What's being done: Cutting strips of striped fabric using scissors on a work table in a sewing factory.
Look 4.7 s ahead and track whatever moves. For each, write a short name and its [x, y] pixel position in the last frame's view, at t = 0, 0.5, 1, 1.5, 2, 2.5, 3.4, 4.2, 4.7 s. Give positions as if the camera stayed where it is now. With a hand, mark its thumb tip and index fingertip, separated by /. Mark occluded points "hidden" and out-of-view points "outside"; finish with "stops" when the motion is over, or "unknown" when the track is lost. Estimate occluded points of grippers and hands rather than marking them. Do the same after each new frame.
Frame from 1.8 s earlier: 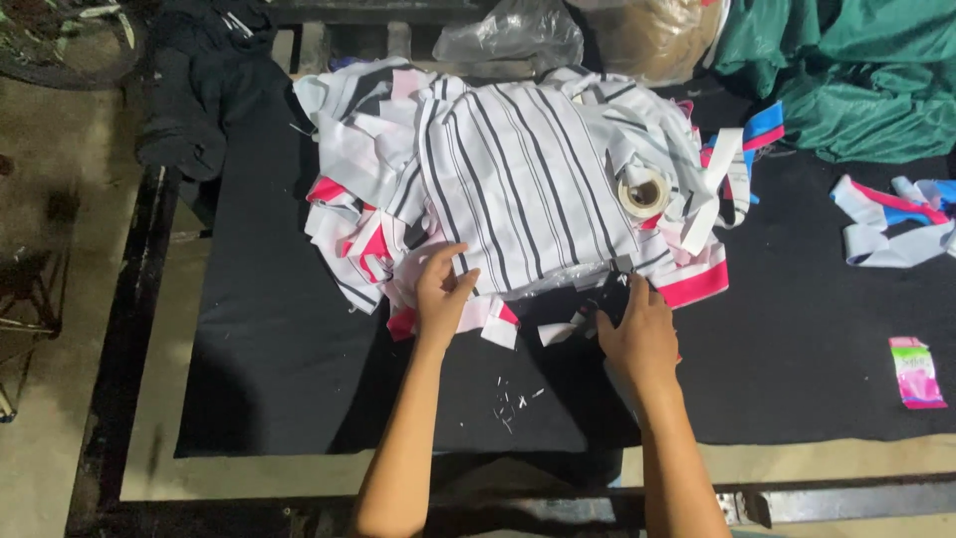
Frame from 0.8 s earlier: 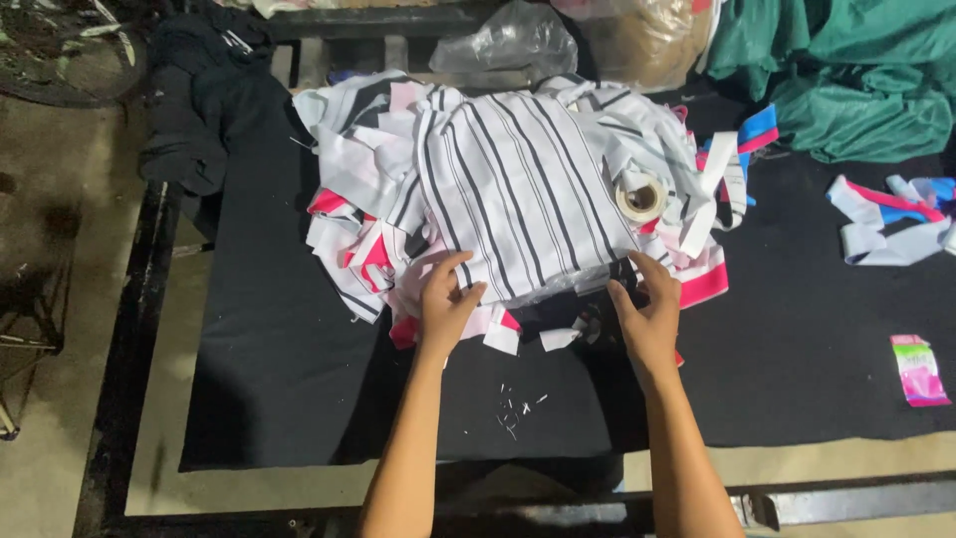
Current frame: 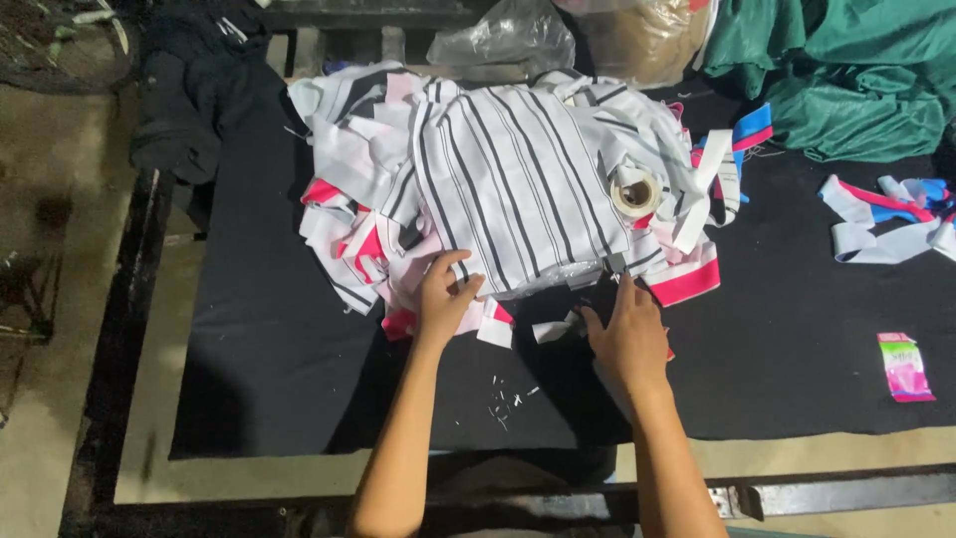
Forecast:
large tailor scissors with cloth-wrapped handles: [614, 271] [614, 271] [617, 275] [622, 275] [632, 254] [632, 236] [596, 251] [562, 273] [556, 282]
left hand: [476, 277]/[464, 254] [478, 280]/[467, 254] [481, 288]/[477, 254] [488, 288]/[486, 255] [481, 288]/[482, 255] [486, 285]/[484, 250] [495, 281]/[493, 256] [502, 281]/[496, 258] [500, 273]/[487, 251]
right hand: [585, 311]/[625, 275] [593, 322]/[624, 270] [599, 322]/[634, 272] [613, 317]/[631, 268] [638, 294]/[649, 264] [633, 322]/[649, 240] [616, 302]/[584, 258] [603, 328]/[552, 326] [584, 377]/[548, 354]

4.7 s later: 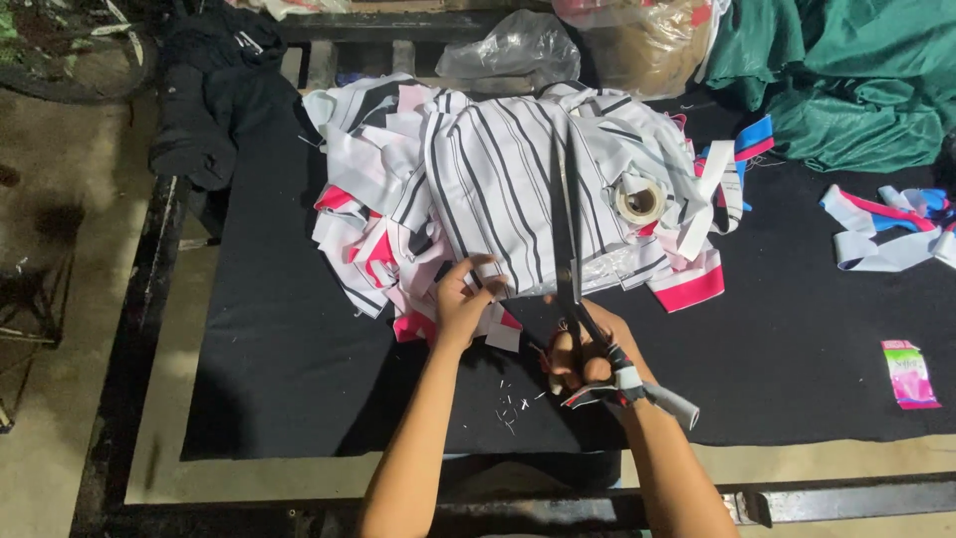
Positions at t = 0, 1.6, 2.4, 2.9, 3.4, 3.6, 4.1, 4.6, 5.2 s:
large tailor scissors with cloth-wrapped handles: [569, 284] [544, 381] [533, 362] [532, 348] [528, 341] stops
left hand: [511, 280]/[497, 259] [493, 279]/[488, 253] [503, 291]/[482, 242] [508, 292]/[489, 244] [503, 283]/[479, 231] [501, 282]/[478, 232] [499, 280]/[476, 228] [496, 289]/[474, 238] [498, 291]/[475, 238]
right hand: [596, 377]/[560, 356] outside/[524, 472] [550, 426]/[541, 414] [545, 418]/[518, 373] [536, 426]/[519, 375] [529, 422]/[512, 363] [542, 416]/[520, 381] [544, 412]/[517, 363] [546, 401]/[522, 363]

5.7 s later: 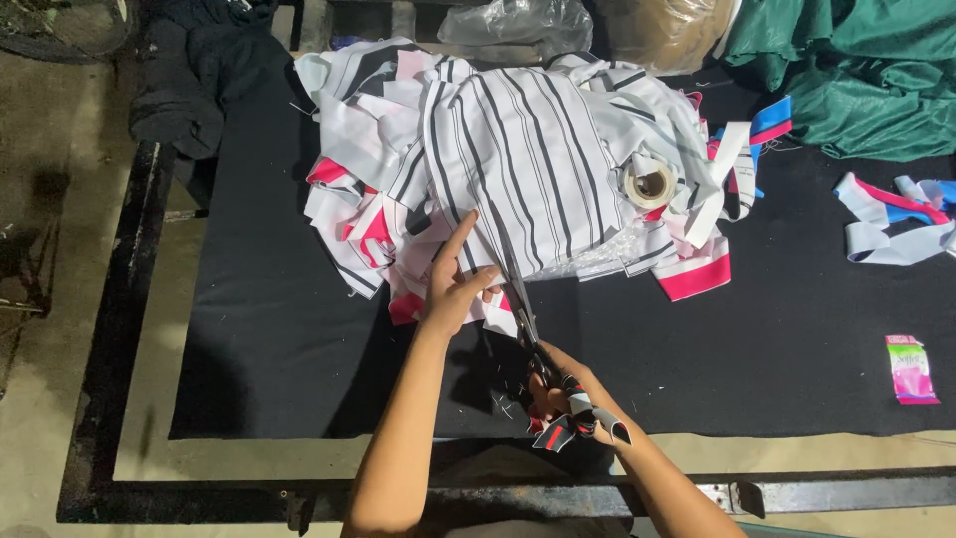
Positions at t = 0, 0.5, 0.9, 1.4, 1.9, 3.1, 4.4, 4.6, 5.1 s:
right hand: [553, 396]/[511, 356] [545, 394]/[514, 356] [549, 393]/[517, 342] [539, 384]/[523, 346] stops

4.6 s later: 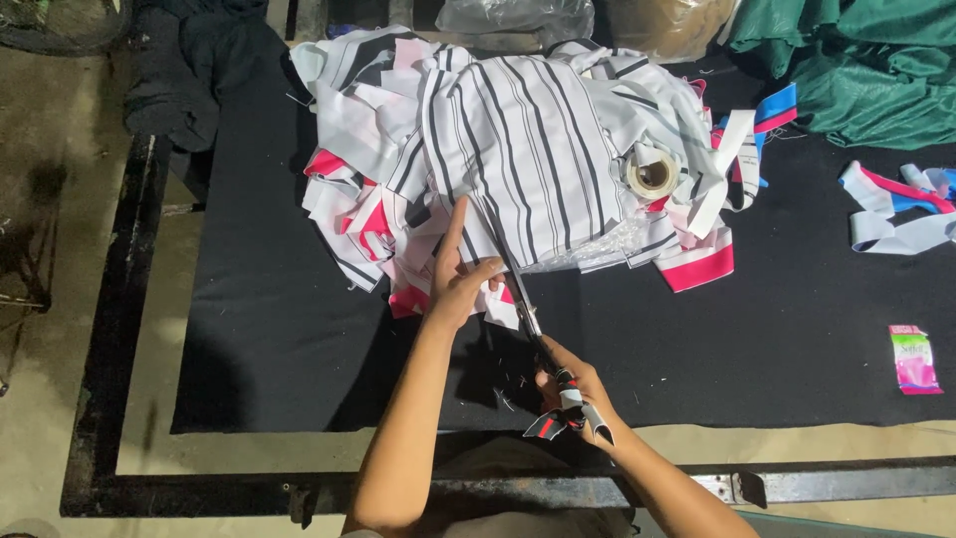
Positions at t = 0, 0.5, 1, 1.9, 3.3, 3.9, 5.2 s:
white fabric piece with black stripes: [520, 155] [521, 155] [522, 156] [521, 156] [517, 154] [519, 156] [494, 154]
large tailor scissors with cloth-wrapped handles: [530, 318] [531, 319] [532, 322] [568, 388] [689, 209] stops
left hand: [499, 261]/[463, 201] [500, 261]/[463, 199] [500, 262]/[464, 200] [479, 264]/[457, 198] [478, 237]/[446, 207] [471, 233]/[463, 219] [479, 228]/[477, 221]
right hand: [536, 375]/[523, 341] [538, 377]/[525, 339] [537, 379]/[520, 347] [574, 449]/[559, 388] [670, 254]/[684, 244] [615, 244]/[610, 237] [615, 200]/[612, 196]

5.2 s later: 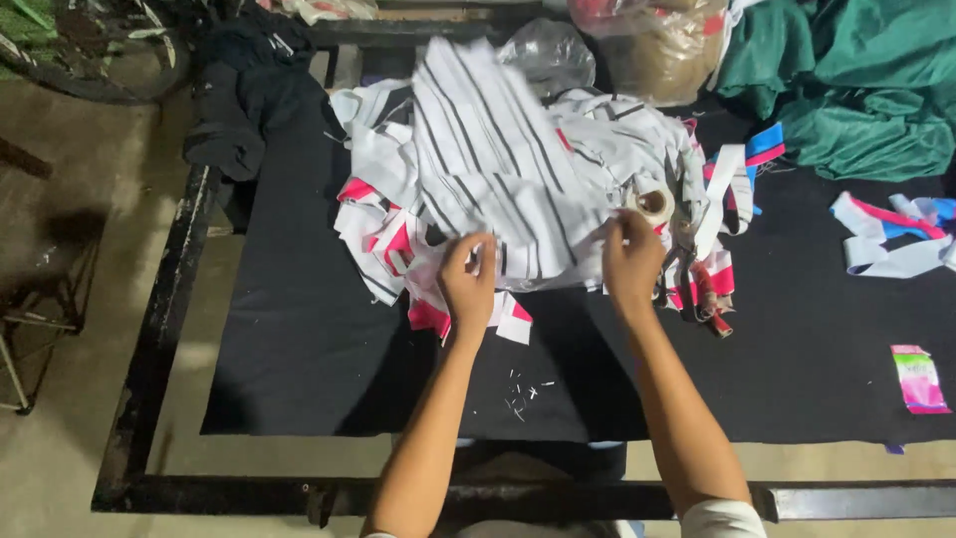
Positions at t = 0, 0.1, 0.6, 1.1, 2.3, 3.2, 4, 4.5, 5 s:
white fabric piece with black stripes: [505, 179] [506, 191] [512, 195] stops
left hand: [491, 244]/[490, 237] [488, 258]/[487, 252] [487, 261]/[487, 262] [474, 258]/[462, 240] [496, 262]/[484, 274] [483, 256]/[453, 266] [488, 258]/[465, 263] [485, 255]/[467, 262] [481, 252]/[478, 265]
right hand: [614, 220]/[611, 218] [608, 245]/[607, 237] [578, 294]/[582, 284] [586, 292]/[584, 284] [592, 288]/[593, 279] [665, 285]/[681, 271] [681, 284]/[699, 258] [674, 257]/[650, 264] [677, 263]/[669, 261]

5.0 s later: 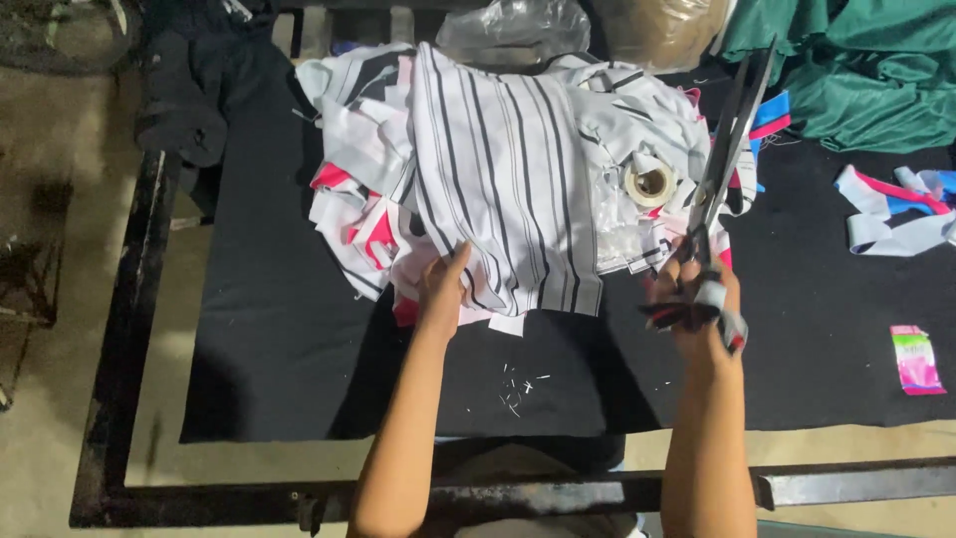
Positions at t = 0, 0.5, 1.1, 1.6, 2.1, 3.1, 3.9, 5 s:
large tailor scissors with cloth-wrapped handles: [705, 217] [572, 376] [542, 391] [532, 382] [522, 361] [503, 332] stops
left hand: [472, 243]/[469, 255] [467, 247]/[461, 281] [465, 251]/[452, 288] [454, 248]/[452, 290] [453, 246]/[476, 258] [455, 252]/[459, 280] [463, 256]/[467, 252] [458, 259]/[468, 262]
right hand: [681, 251]/[672, 248] [607, 428]/[561, 420] [585, 458]/[529, 429] [544, 432]/[516, 419] [544, 425]/[510, 398] [523, 403]/[493, 372] [514, 404]/[488, 370] [511, 399]/[496, 383]

